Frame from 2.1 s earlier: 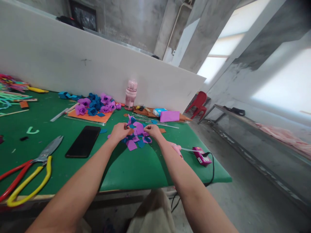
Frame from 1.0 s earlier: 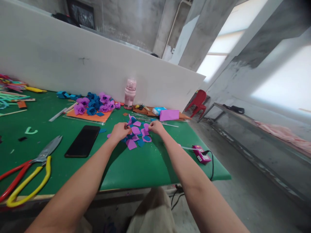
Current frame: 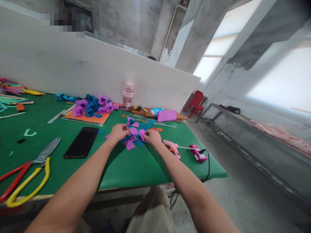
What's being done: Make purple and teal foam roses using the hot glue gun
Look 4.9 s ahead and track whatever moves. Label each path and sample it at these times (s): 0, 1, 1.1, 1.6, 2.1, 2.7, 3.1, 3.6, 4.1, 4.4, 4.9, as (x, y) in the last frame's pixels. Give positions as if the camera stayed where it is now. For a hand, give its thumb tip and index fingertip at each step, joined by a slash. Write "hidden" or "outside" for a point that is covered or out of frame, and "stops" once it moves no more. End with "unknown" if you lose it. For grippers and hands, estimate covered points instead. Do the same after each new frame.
pink hot glue gun: (172, 146) (172, 146) (172, 146) (173, 146) (174, 144) (161, 154) (153, 152) stops
partly made purple and teal foam rose: (131, 122) (137, 126) (138, 126) (140, 132) (141, 134) (143, 135) stops
purple foam petal: (130, 145) (138, 144) (137, 145) (138, 150) stops
left hand: (128, 132)/(129, 132) (139, 140)/(138, 140) (139, 140)/(138, 141) (139, 146)/(137, 145) (138, 148)/(135, 146) (137, 149)/(135, 147) stops
right hand: (146, 136)/(145, 136) (141, 144)/(141, 142) (140, 143)/(142, 140) (179, 145)/(179, 147) (176, 149)/(177, 150) (160, 158)/(157, 159) (153, 157)/(153, 165) stops

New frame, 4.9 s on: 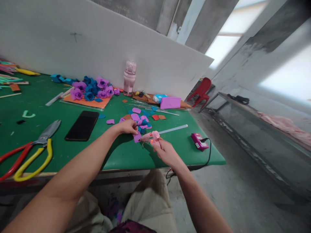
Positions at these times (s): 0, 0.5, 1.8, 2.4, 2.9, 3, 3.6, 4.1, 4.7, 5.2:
pink hot glue gun: (153, 137) (154, 137) (155, 137) (155, 137) (154, 137) (155, 137) (152, 137) (150, 137) (151, 137) (161, 136)
right hand: (152, 143)/(153, 149) (153, 142)/(154, 149) (154, 141)/(155, 147) (155, 142)/(155, 148) (154, 141)/(153, 146) (155, 141)/(155, 146) (152, 142)/(152, 147) (149, 143)/(150, 147) (150, 142)/(151, 146) (161, 140)/(162, 147)

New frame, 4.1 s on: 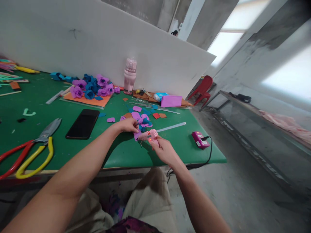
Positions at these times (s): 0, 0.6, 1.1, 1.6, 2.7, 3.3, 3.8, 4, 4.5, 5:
pink hot glue gun: (151, 135) (152, 135) (161, 135) (167, 133) (170, 130) stops
partly made purple and teal foam rose: (145, 120) (145, 120) (145, 120) (144, 117) (126, 97) (136, 97) (135, 98) (135, 99) (137, 99) (138, 101)
purple foam petal: (137, 135) (138, 135) (138, 136) (140, 134) (142, 108) (146, 107) stops
left hand: (138, 133)/(136, 131) (138, 132)/(136, 131) (138, 133)/(136, 131) (141, 131)/(137, 129) (128, 107)/(127, 108) (136, 107)/(132, 108) (139, 110)/(136, 110) (139, 110)/(136, 111) (140, 111)/(137, 112) (142, 112)/(138, 112)
right hand: (150, 141)/(150, 145) (151, 140)/(151, 145) (161, 138)/(163, 145) (167, 133)/(167, 138) (145, 110)/(145, 112) (149, 108)/(148, 110) stops

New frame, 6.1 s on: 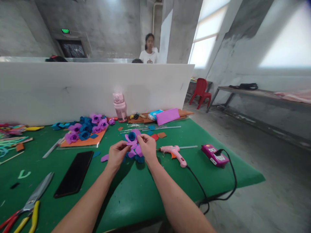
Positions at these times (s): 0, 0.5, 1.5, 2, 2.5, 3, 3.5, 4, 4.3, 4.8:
right hand: (138, 136)/(136, 140) (139, 137)/(136, 141) (140, 136)/(137, 140) (138, 136)/(136, 140) (135, 137)/(133, 139) (135, 138)/(133, 140) (134, 139)/(133, 139) (132, 142)/(130, 140) stops

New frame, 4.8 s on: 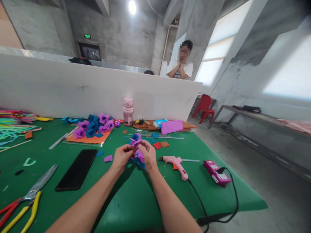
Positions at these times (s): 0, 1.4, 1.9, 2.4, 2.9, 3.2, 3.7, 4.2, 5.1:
left hand: (137, 149)/(136, 150) (136, 151)/(135, 151) (138, 149)/(136, 146) (133, 145)/(132, 143) (135, 146)/(133, 146) (134, 146)/(133, 144) (135, 147)/(133, 146) (135, 147)/(133, 147) (136, 149)/(137, 145)

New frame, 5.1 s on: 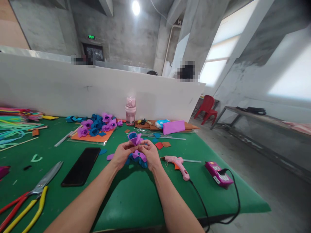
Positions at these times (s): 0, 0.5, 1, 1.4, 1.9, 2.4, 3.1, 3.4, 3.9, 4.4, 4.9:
pink hot glue gun: (177, 163) (177, 163) (177, 163) (178, 162) (182, 155) (162, 156) (155, 155) (152, 155) stops
left hand: (139, 148)/(139, 144) (139, 147)/(138, 145) (137, 145)/(136, 145) (138, 146)/(137, 144) (137, 148)/(137, 145) (139, 149)/(137, 148) stops
right hand: (138, 146)/(141, 144) (137, 147)/(139, 144) (144, 142)/(144, 142) (182, 159)/(183, 161) (182, 161)/(183, 164) (160, 162)/(158, 160) (151, 164)/(151, 159) (148, 165)/(148, 156) stops

